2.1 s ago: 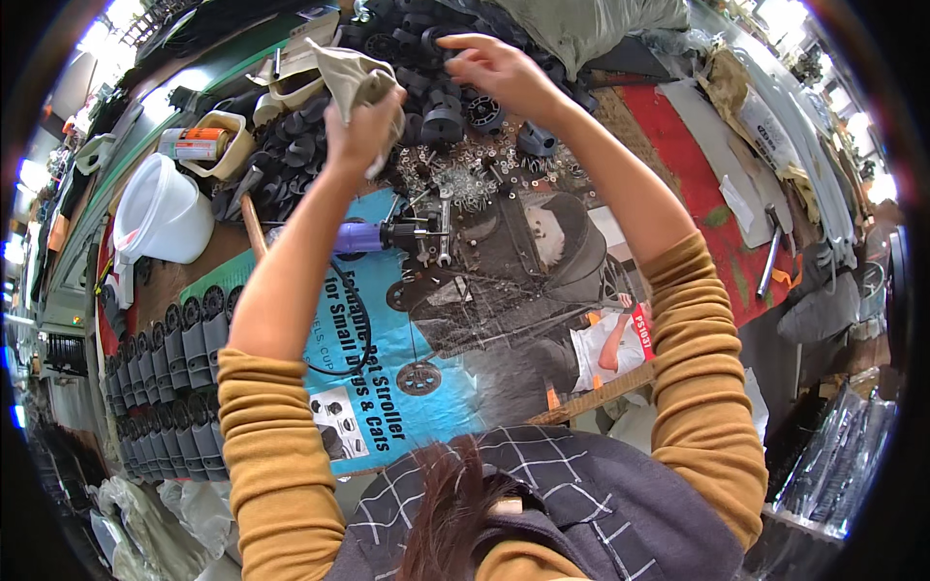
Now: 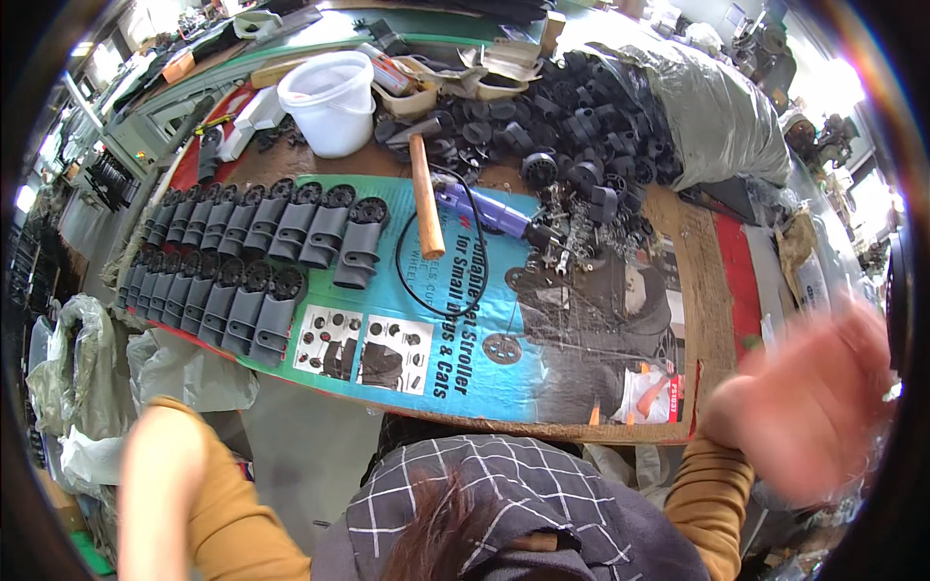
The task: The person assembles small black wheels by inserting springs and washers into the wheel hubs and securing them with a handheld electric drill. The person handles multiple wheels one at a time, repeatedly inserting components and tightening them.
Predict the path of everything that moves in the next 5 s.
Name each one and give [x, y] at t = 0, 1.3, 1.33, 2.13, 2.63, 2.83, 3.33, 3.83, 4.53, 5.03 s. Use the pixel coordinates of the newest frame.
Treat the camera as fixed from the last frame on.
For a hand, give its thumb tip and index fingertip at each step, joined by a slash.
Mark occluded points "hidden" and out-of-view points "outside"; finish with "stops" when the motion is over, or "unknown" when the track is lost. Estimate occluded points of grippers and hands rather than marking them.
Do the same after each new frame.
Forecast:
wooden-handled hammer: [426, 198] [426, 198] [426, 198] [362, 158] [401, 101] [406, 93] hidden hidden hidden hidden
gray plastic hub housing: [360, 244] [484, 373] [495, 364] [533, 356] [533, 356] [533, 356] [533, 356] [532, 364] [539, 363] [540, 373]
small metal spring: hidden hidden hidden [571, 303] [591, 312] [604, 332] [584, 314] [535, 322] [542, 326] [542, 326]
round black hub cap piece: [539, 170] [539, 170] [539, 170] [539, 170] [539, 170] [539, 170] [539, 170] [539, 170] [540, 170] [539, 274]

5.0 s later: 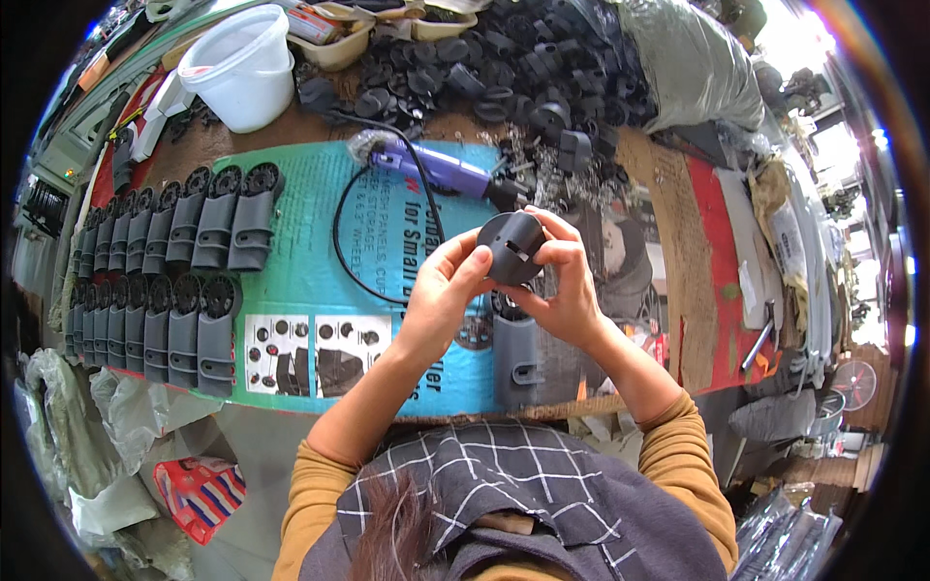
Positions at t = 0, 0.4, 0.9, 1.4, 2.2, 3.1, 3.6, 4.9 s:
gray plastic hub housing: [517, 349] [517, 349] [512, 340] [513, 353] [516, 358] [535, 360] [514, 341] [505, 361]
round black hub cap piece: [511, 247] [537, 280] [573, 292] [517, 305] [513, 307] [549, 335] [515, 301] [510, 318]
left hand: [477, 252]/[489, 234] [524, 285]/[512, 271] [523, 335]/[489, 270] [513, 331]/[489, 280] [504, 333]/[492, 294] [562, 365]/[527, 303] [517, 291]/[498, 272] [525, 337]/[513, 299]
right hand: [504, 286]/[540, 247] [530, 316]/[570, 258] [571, 310]/[582, 282] [531, 319]/[525, 290] [519, 329]/[515, 298] [541, 372]/[549, 335] [516, 343]/[526, 315] [535, 180]/[544, 147]

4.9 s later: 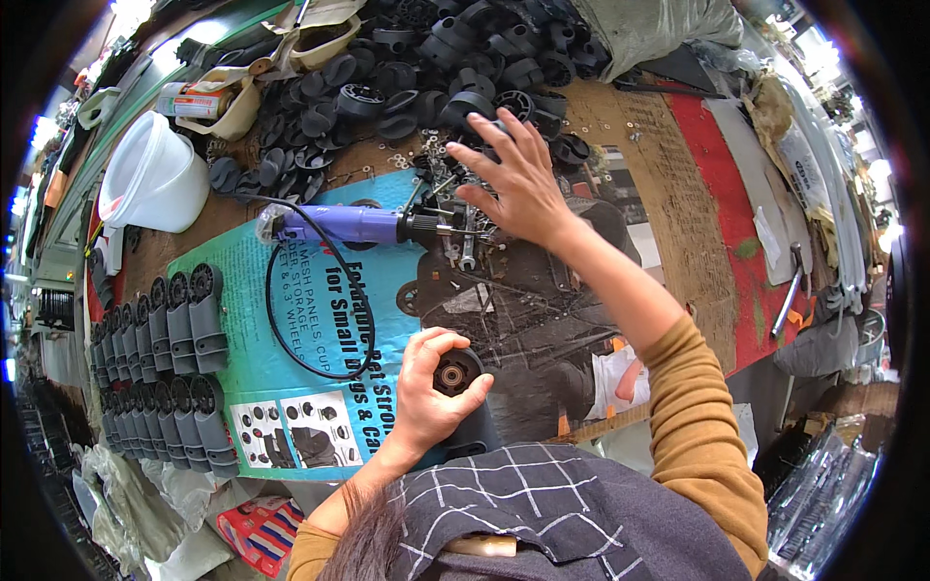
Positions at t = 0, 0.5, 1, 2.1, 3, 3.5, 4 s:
left hand: [487, 382]/[462, 345] [492, 384]/[468, 346] [498, 386]/[475, 348] [501, 387]/[481, 347] [488, 391]/[462, 350] [496, 387]/[473, 346] [499, 387]/[475, 346]
right hand: [467, 191]/[468, 148] [475, 182]/[460, 167] [474, 145]/[465, 138] [466, 206]/[459, 190] [689, 70]/[692, 75] [432, 167]/[423, 149] [555, 152]/[548, 122]

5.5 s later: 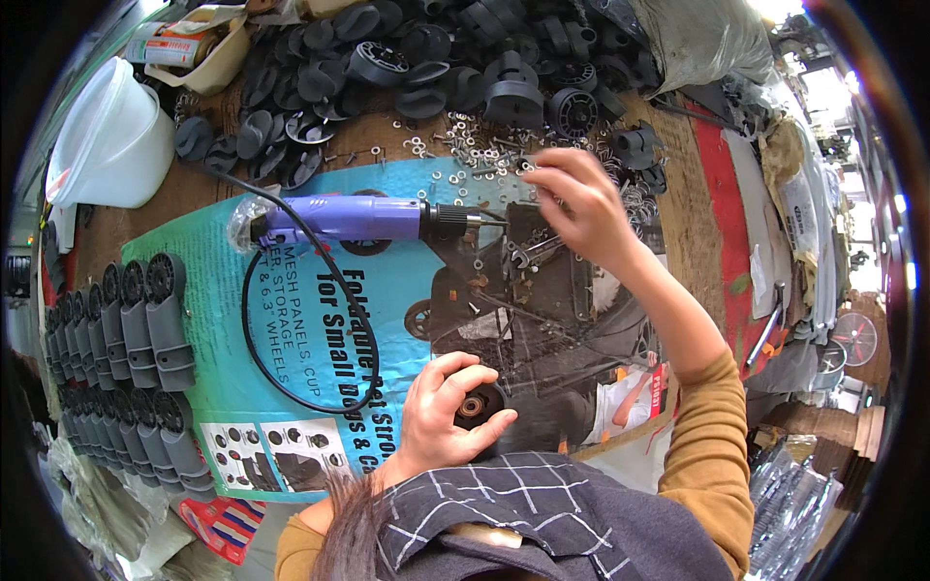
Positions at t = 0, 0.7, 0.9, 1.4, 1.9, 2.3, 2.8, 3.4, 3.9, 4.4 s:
round black hub cap piece: [475, 405] [478, 407] [477, 406] [477, 407] [472, 404] [470, 396] [480, 377] [485, 380] [490, 379] [492, 375]
left hand: [510, 416]/[491, 374] [510, 418]/[494, 375] [510, 417]/[493, 375] [509, 416]/[491, 375] [505, 412]/[486, 373] [501, 405]/[482, 366] [513, 394]/[493, 349] [517, 397]/[498, 349] stops
right hand: [540, 192]/[531, 172] [493, 174]/[495, 167] [494, 174]/[496, 166] [511, 171]/[515, 166] [469, 171]/[459, 145] [549, 263]/[535, 241] [534, 338]/[533, 320] [503, 303]/[499, 289] [666, 187]/[677, 180] [482, 250]/[484, 244]

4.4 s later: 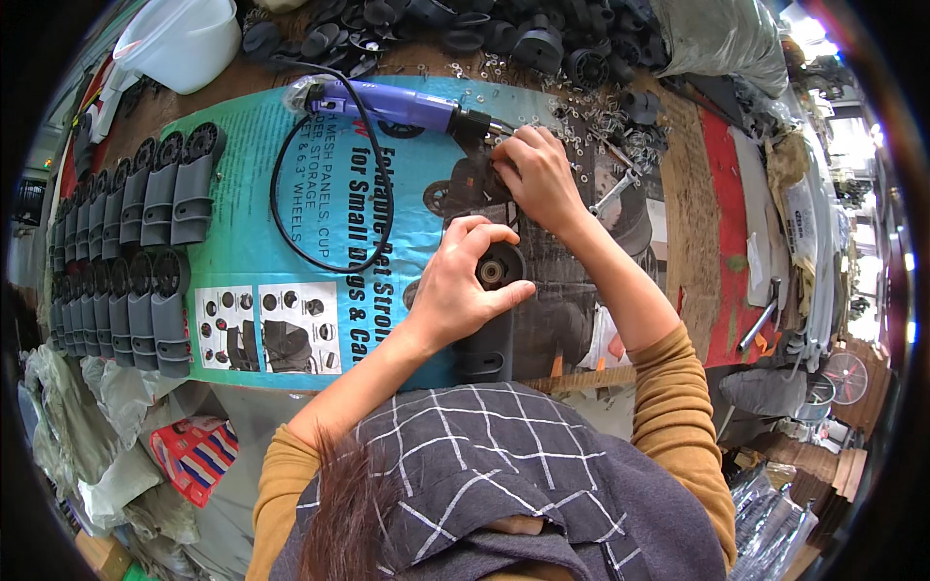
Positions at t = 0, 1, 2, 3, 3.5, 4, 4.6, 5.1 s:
purple corded electric drill: [395, 106] [395, 106] [409, 69] [711, 264] [688, 289] [679, 289] [636, 342] [598, 326]
small metal screw: [496, 164] [496, 202] [517, 265] [512, 264] [516, 261] [518, 267] [508, 270] [506, 269]
left hand: [525, 291]/[508, 240] [526, 286]/[501, 230] [518, 273]/[508, 261] [516, 272]/[507, 260] [515, 270]/[506, 259] [521, 274]/[509, 262] [513, 279]/[500, 267] [507, 270]/[511, 233]
right hand: [499, 163]/[501, 158] [501, 207]/[509, 199] [454, 121]/[451, 63] [720, 262]/[712, 211] [765, 339]/[680, 237] [763, 353]/[673, 232] [689, 433]/[669, 226] [620, 416]/[608, 202]

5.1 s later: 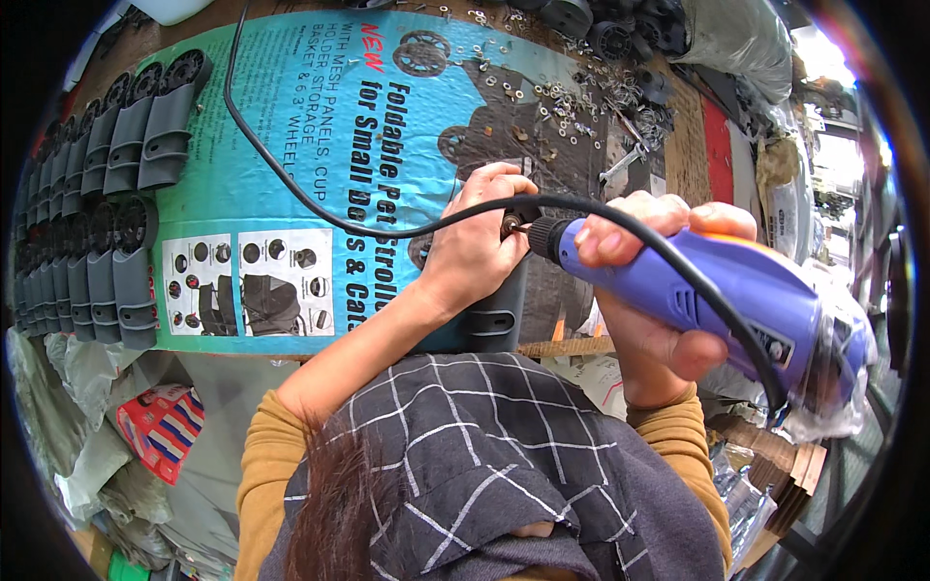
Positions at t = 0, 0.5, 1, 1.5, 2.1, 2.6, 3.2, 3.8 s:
purple corded electric drill: [708, 293] [719, 239] [642, 159] [666, 178] [672, 153] [769, 174] [762, 199] [690, 191]
gray plastic hub housing: [497, 290] [491, 289] [514, 280] [713, 206] [724, 160] stops
round black hub cap piece: [513, 221] [514, 213] [535, 226] [727, 221] [728, 181] stops
gray plastic hub housing: [173, 119] [173, 119] [173, 119] [173, 119] [173, 119] [173, 119] [173, 119] [154, 130]
left hand: [518, 227]/[527, 189] [525, 227]/[526, 191] [553, 206]/[562, 196] [442, 135]/[375, 97] unknown
right hand: [704, 383]/[680, 173] [748, 279]/[687, 138] [604, 171]/[646, 150] [722, 205]/[707, 202] [625, 194]/[641, 155] [718, 219]/[669, 184] [699, 167]/[636, 147] [669, 200]/[700, 184]

